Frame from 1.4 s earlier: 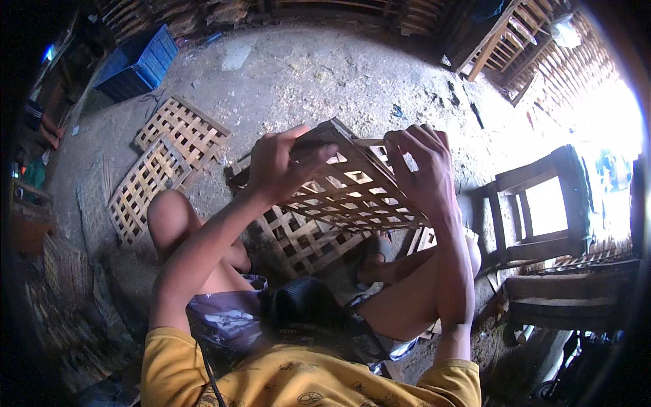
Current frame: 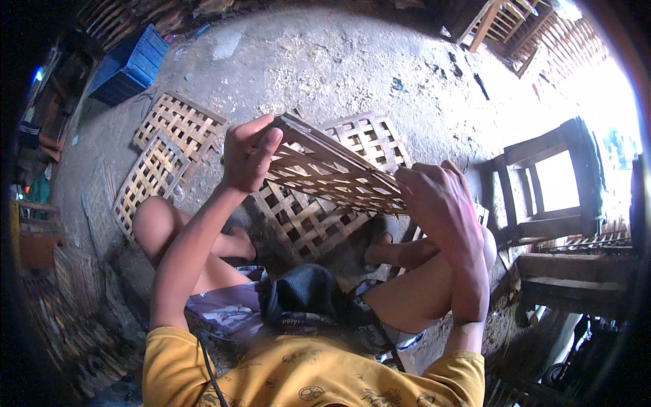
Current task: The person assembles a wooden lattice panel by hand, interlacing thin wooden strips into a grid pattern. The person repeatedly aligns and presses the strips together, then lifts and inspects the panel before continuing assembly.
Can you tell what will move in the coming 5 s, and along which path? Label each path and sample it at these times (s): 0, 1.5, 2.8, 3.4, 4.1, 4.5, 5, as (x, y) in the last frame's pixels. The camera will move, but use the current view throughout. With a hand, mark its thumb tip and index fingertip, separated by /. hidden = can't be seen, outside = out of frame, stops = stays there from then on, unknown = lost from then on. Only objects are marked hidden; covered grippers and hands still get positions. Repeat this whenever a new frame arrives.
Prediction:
woven bamboo lattice panel: (334, 171) (309, 199) (317, 196) (320, 200) (334, 197) (323, 191) (320, 185)
short thin bamboo strip: hidden hidden hidden hidden (416, 205) (396, 198) (382, 195)
left hand: (281, 130)/(267, 141) (249, 206)/(255, 188) (267, 209)/(263, 191) (271, 203)/(267, 188) (245, 195)/(250, 183) (213, 180)/(235, 175) (220, 175)/(235, 167)
right hand: (411, 187)/(408, 185) (375, 236)/(367, 220) (380, 242)/(366, 203) (371, 263)/(357, 216) (442, 225)/(448, 215) (417, 203)/(415, 194) (412, 199)/(407, 195)

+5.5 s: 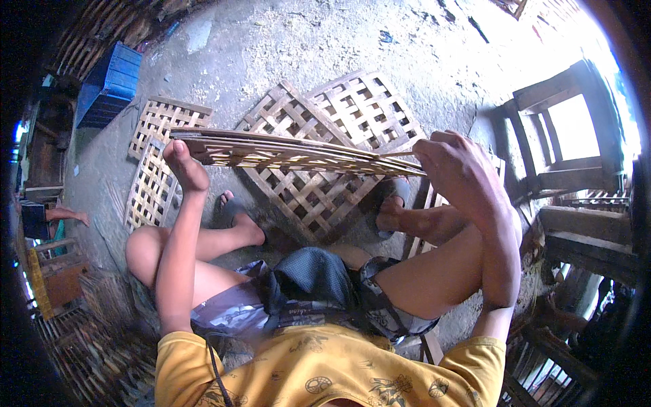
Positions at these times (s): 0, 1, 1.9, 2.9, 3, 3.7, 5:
woven bamboo lattice panel: (297, 155) (297, 185) (285, 192) (283, 209) stops
short thin bamboo strip: (399, 155) hidden hidden (350, 174) (351, 174) (360, 178) (373, 178)
left hand: (173, 141)/(194, 139) (300, 199)/(270, 189) (302, 195)/(285, 186) (305, 206)/(293, 204) (304, 205)/(294, 204) (300, 196)/(287, 199) (306, 200)/(293, 201)
right hand: (431, 163)/(431, 160) (367, 220)/(352, 195) (337, 199)/(321, 182) (368, 161)/(363, 157) (371, 161)/(366, 158) (380, 175)/(376, 174) (385, 186)/(390, 180)

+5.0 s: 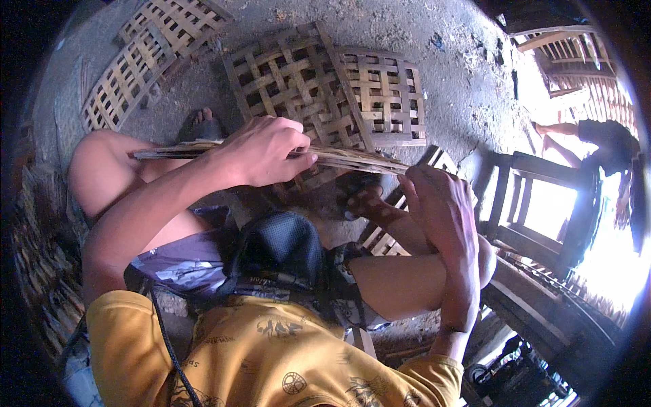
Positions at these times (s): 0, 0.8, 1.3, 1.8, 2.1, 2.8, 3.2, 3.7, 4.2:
short thin bamboo strip: (395, 170) (380, 163) (395, 165) (411, 168) (410, 168) (408, 169) (407, 170) (386, 166) (383, 167)
right hand: (405, 184)/(409, 179) (393, 178)/(397, 180) (389, 183)/(391, 184) (428, 177)/(430, 173) (390, 176)/(397, 176) (390, 171)/(395, 175) (418, 172)/(425, 177) (389, 175)/(400, 175) (389, 173)/(399, 176)

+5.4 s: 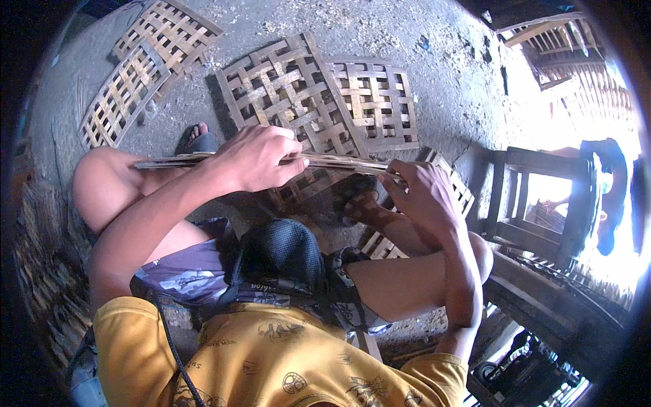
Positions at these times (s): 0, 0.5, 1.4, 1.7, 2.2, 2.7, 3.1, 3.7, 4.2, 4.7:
short thin bamboo strip: (378, 171) (377, 167) (385, 170) (387, 172) (407, 189) (400, 185) (416, 168) (424, 174) (423, 171) (431, 170)
left hand: (302, 163)/(291, 154) (301, 158)/(289, 151) (301, 158)/(290, 147) (299, 157)/(287, 149) (304, 155)/(289, 151) (302, 155)/(287, 151) (296, 151)/(285, 147) (299, 155)/(285, 149) (305, 160)/(291, 154) (307, 155)/(287, 154)
right hand: (386, 177)/(396, 176) (385, 174)/(394, 173) (394, 176)/(402, 176) (394, 177)/(402, 176) (395, 194)/(409, 189) (405, 186)/(412, 184) (424, 171)/(422, 168) (435, 182)/(435, 178) (421, 173)/(425, 173) (440, 175)/(444, 174)

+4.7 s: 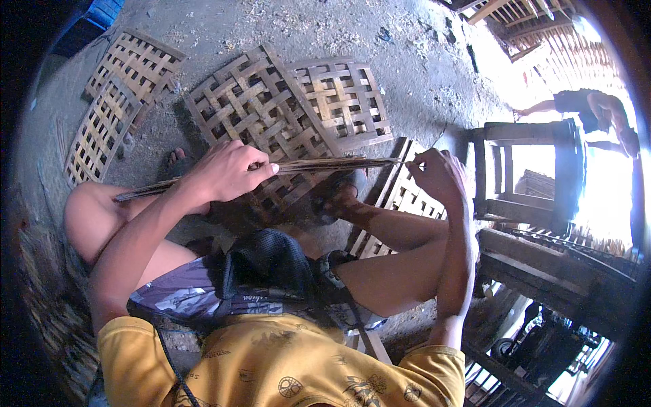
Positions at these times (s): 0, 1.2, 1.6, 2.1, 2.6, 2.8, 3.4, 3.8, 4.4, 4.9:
right hand: (412, 164)/(417, 163) (400, 159)/(411, 164) (427, 164)/(431, 167) (407, 169)/(412, 168) (394, 162)/(402, 161) (395, 160)/(406, 160) (440, 102)/(441, 101) (442, 95)/(425, 95) (407, 155)/(413, 155) (382, 172)/(391, 166)

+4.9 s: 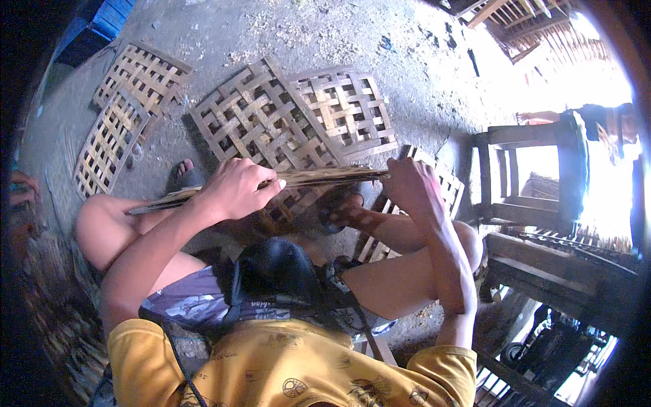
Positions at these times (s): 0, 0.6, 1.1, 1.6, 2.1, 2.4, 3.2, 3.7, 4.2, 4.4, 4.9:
right hand: (384, 180)/(392, 174) (403, 166)/(406, 169) (389, 173)/(396, 177) (379, 175)/(390, 179) (458, 170)/(461, 171) (414, 169)/(423, 177) (339, 182)/(344, 176) (336, 180)/(344, 178) (329, 182)/(342, 182) (365, 181)/(375, 181) (378, 170)/(390, 168)

